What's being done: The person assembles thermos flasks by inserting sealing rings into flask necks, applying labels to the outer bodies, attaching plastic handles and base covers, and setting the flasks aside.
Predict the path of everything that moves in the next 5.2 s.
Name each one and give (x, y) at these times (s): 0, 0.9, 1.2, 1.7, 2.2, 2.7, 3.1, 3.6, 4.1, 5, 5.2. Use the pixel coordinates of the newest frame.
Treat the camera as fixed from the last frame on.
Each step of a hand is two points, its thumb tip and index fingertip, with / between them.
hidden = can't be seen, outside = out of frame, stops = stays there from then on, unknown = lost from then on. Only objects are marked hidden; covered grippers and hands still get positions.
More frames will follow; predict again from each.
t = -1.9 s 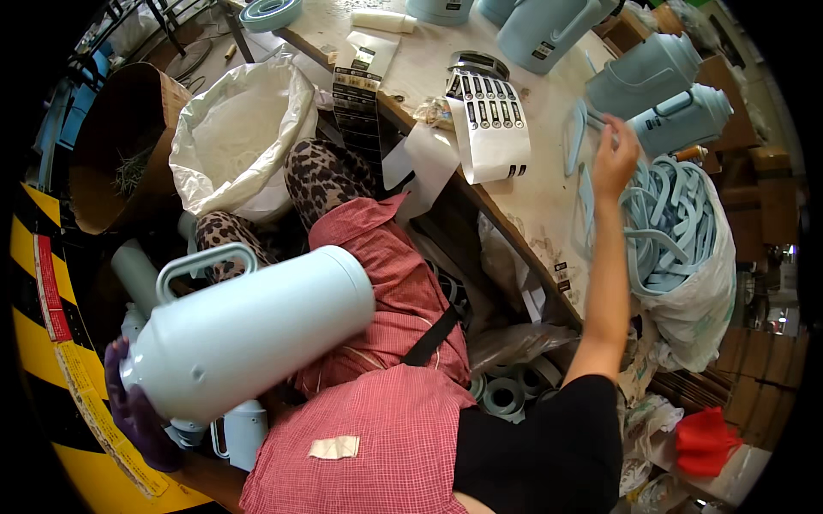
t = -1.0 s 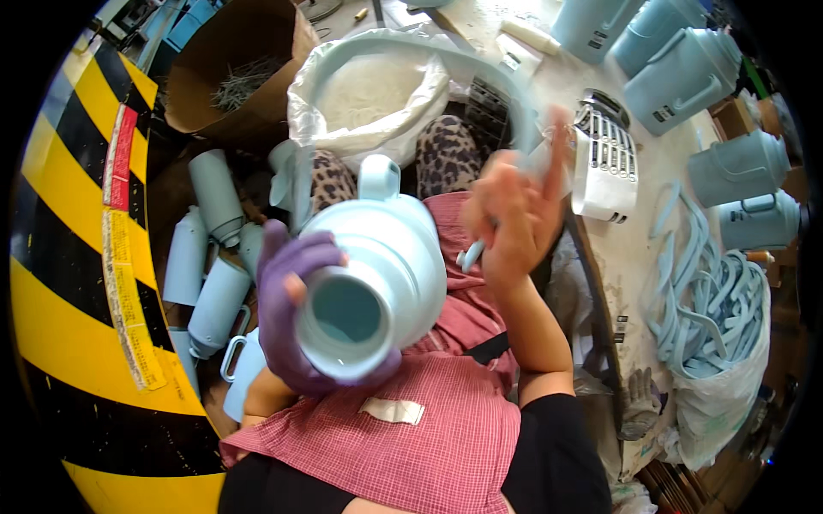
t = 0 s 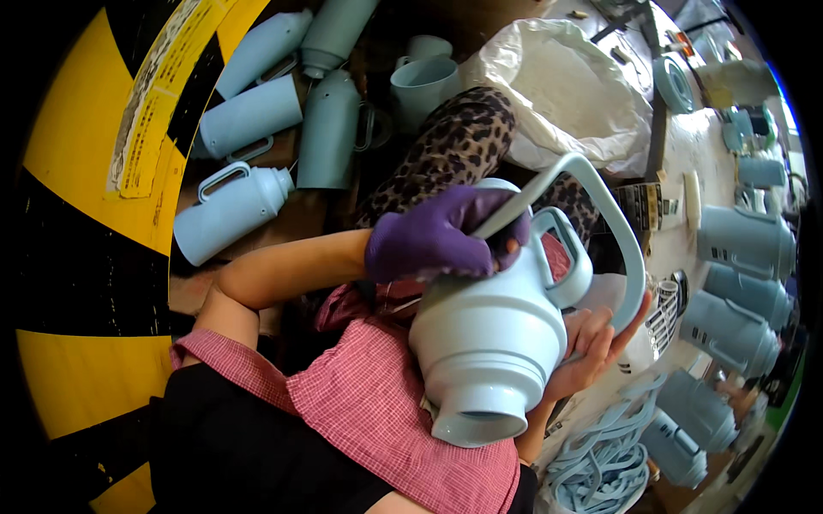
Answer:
light blue thermos flask: (489, 328) (524, 318) (625, 238) (705, 390) (719, 361) stops
light blue thermos flask: (231, 212) (231, 212) (231, 212) (231, 212) (231, 209) (304, 134) (764, 399) hidden hidden (713, 249) (738, 292)
light blue U-shaped carry handle: (604, 199) (732, 211) (579, 230) (679, 391) hidden hidden hidden hidden hidden hidden hidden
left hand: (491, 273)/(518, 245) (527, 256)/(580, 219) (506, 154)/(539, 147) (348, 136)/(357, 128) (244, 178)/(235, 160) (271, 205)/(242, 185) (506, 231)/(546, 124) (557, 194)/(612, 99) unknown
right hand: (616, 327)/(647, 286) (622, 229)/(608, 201) (660, 310)/(658, 290) (691, 408)/(688, 411) (714, 359)/(725, 370) (473, 170)/(528, 93) (582, 184)/(588, 164) (593, 154)/(621, 156) (555, 99)/(552, 95) (566, 244)/(591, 180) (553, 242)/(552, 209)

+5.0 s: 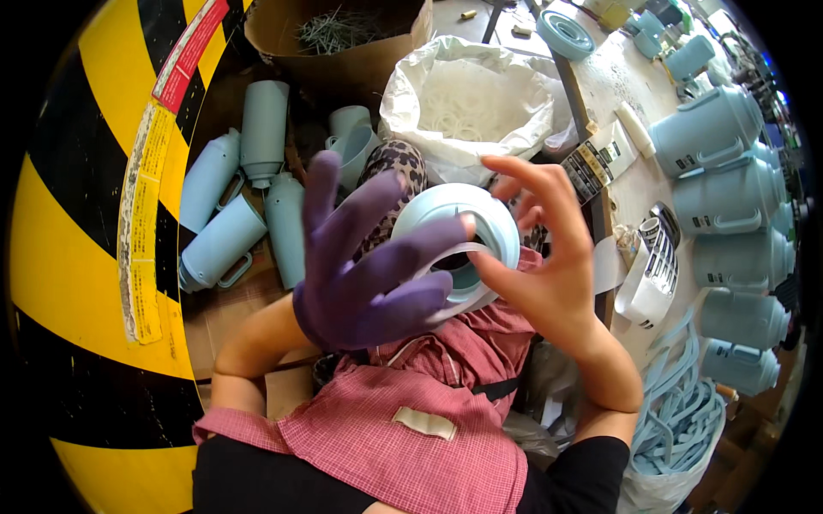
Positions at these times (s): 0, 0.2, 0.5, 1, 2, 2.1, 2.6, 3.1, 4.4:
light blue thermos flask: (453, 244) (460, 273) (459, 243) (479, 255) (457, 200) (456, 224) (465, 228) (455, 237) (463, 257)
translucent white sealing ring: (450, 276) (467, 259) (480, 237) (494, 227) hidden hidden hidden hidden hidden
rectangular black product label: hidden hidden hidden hidden hidden hidden (582, 210) (450, 324) hidden
left hand: (455, 286)/(437, 270) (461, 289)/(432, 262) (485, 292)/(455, 247) (492, 289)/(466, 240) (391, 58)/(396, 62) (445, 91)/(435, 99) (434, 195)/(424, 155) (434, 338)/(443, 309) (542, 178)/(558, 149)
right hand: (485, 256)/(475, 192) (482, 257)/(467, 230) (498, 243)/(480, 220) (494, 274)/(500, 266) (610, 147)/(616, 142) (605, 151)/(614, 148) (586, 218)/(590, 212) (460, 317)/(474, 302) (633, 325)/(643, 316)

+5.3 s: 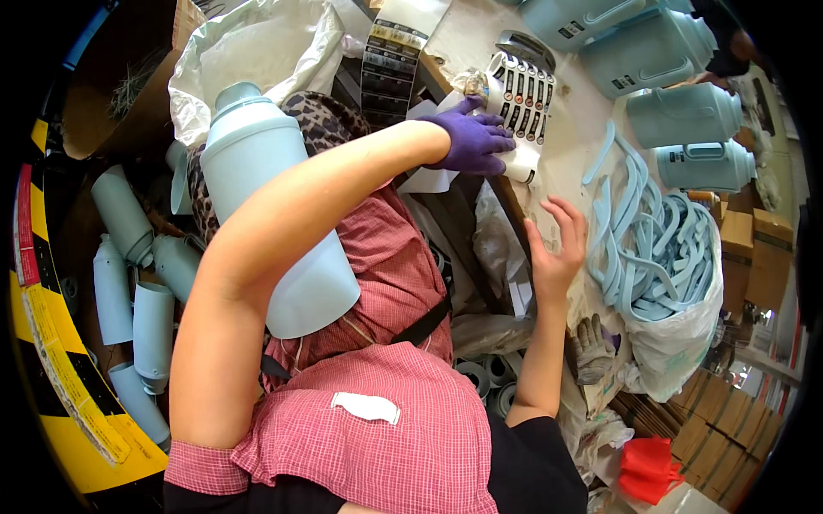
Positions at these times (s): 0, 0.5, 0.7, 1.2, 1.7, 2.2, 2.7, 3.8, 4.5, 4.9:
light blue thermos flask: (273, 206) (273, 206) (273, 206) (275, 216) (288, 212) (293, 213) (267, 225) (307, 179) (277, 221) (236, 263)
narrow black brand sticker: hidden hidden (502, 246) (265, 184) (263, 161) (266, 161) (217, 171) (186, 228) hidden hidden
round light blue base cover: hidden hidden hidden hidden hidden hidden hidden (566, 305) (454, 183) (370, 277)
left hand: (498, 168)/(508, 142) (506, 170)/(514, 156) (518, 168)/(526, 146) (207, 192)/(232, 186) (248, 158)/(234, 174) (239, 175)/(223, 194) (202, 141)/(199, 108) (194, 191)/(199, 170) (131, 303)/(118, 274) (138, 315)/(87, 223)
right hand: (531, 227)/(543, 211) (530, 226)/(534, 224) (487, 256)/(494, 250) (283, 181)/(288, 177) (276, 152)/(285, 150) (288, 152)/(300, 136) (494, 297)/(489, 298) (576, 345)/(600, 275) (455, 182)/(425, 182) (629, 155)/(636, 153)

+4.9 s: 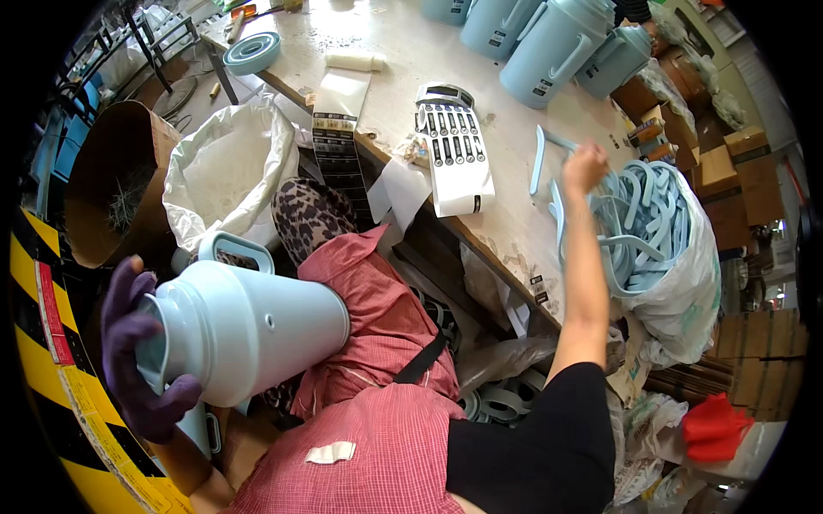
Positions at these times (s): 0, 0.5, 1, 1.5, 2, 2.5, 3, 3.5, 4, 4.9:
light blue thermos flask: (244, 332) (231, 345) (255, 370) (295, 368) (316, 379) (290, 281) (469, 120) (631, 94) (591, 79) (591, 79)
light blue thermos flask: (183, 423) (183, 423) (183, 423) (183, 423) (183, 423) (183, 423) (183, 423) (183, 423) (184, 426) (151, 344)
light blue U-shaped carry handle: (585, 157) (601, 73) (232, 152) (279, 202) (296, 203) (274, 4) (307, 231) (619, 133) hidden hidden
left hand: (172, 369)/(128, 301) (239, 388)/(126, 328) (302, 417)/(207, 391) (185, 451)/(151, 336) (261, 363)/(260, 342) (169, 298)/(168, 265) (199, 238)/(206, 216) (190, 314)/(191, 302) (197, 382)/(189, 372) (119, 352)/(105, 313)
right hand: (570, 149)/(576, 145) (600, 159)/(639, 156) (319, 248)/(332, 171) (340, 263)/(339, 205) (359, 273)/(358, 211) (284, 181)/(280, 180) (546, 176)/(537, 158) (645, 119)/(650, 126) (573, 82)/(583, 76) (336, 274)/(336, 274)

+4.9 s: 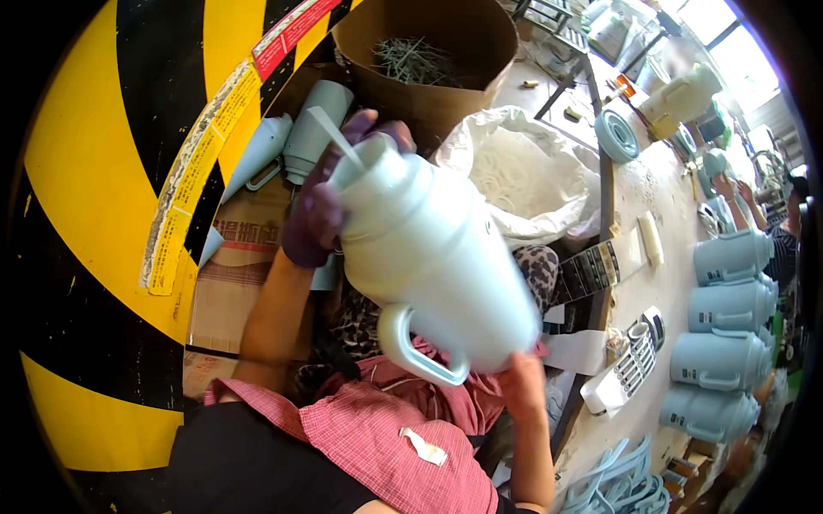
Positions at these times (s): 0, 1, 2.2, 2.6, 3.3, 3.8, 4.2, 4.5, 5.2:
light blue thermos flask: (437, 257) (620, 259) (515, 277) (531, 313) (512, 336) (509, 338) (521, 330) (513, 323) (512, 319)
translucent white sealing ring: hidden hidden hidden (526, 189) (500, 348) (513, 329) (529, 321) (524, 308) (516, 301)
left hand: (366, 183)/(368, 121) (490, 247)/(533, 94) (467, 333)/(453, 280) (495, 374)/(519, 327) (486, 352)/(483, 343) (518, 346)/(502, 309) (507, 352)/(512, 327) (518, 354)/(505, 302) (524, 355)/(518, 306)
right hand: (515, 351)/(509, 346) (528, 284)/(539, 236) (517, 196)/(516, 194) (528, 193)/(532, 184) (521, 335)/(528, 290) (532, 324)/(530, 299) (542, 320)/(548, 294) (534, 314)/(535, 298) (514, 331)/(521, 328)

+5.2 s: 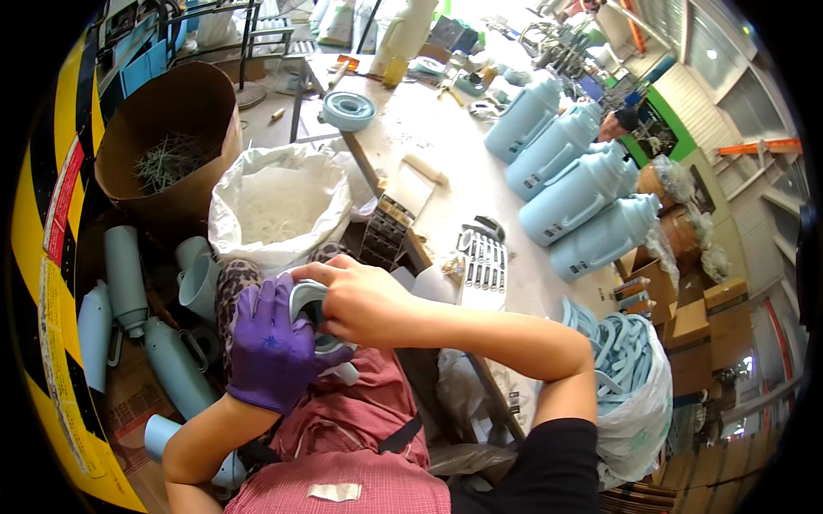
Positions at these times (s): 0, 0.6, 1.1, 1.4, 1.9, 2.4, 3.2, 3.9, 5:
light blue thermos flask: (319, 321) (242, 321) (292, 348) (293, 343) (297, 333) (299, 336) (249, 349) (288, 319) (288, 319)
rectangular black product label: hidden hidden hidden (422, 219) (408, 239) (331, 394) (337, 394) hidden hidden
left hand: (346, 340)/(307, 309) (218, 324)/(203, 288) (269, 244)/(271, 232) (253, 233)/(253, 223) (298, 374)/(290, 345) (331, 420)/(304, 376) (175, 246)/(200, 227) (451, 311)/(480, 300) (447, 325)/(469, 315)
right hand: (331, 329)/(337, 322) (354, 280)/(335, 272) (409, 221)/(431, 202) (417, 220)/(423, 209) (414, 237)/(417, 235) (335, 378)/(334, 362) (336, 378)/(327, 346) (488, 333)/(495, 318) (479, 350)/(485, 342)

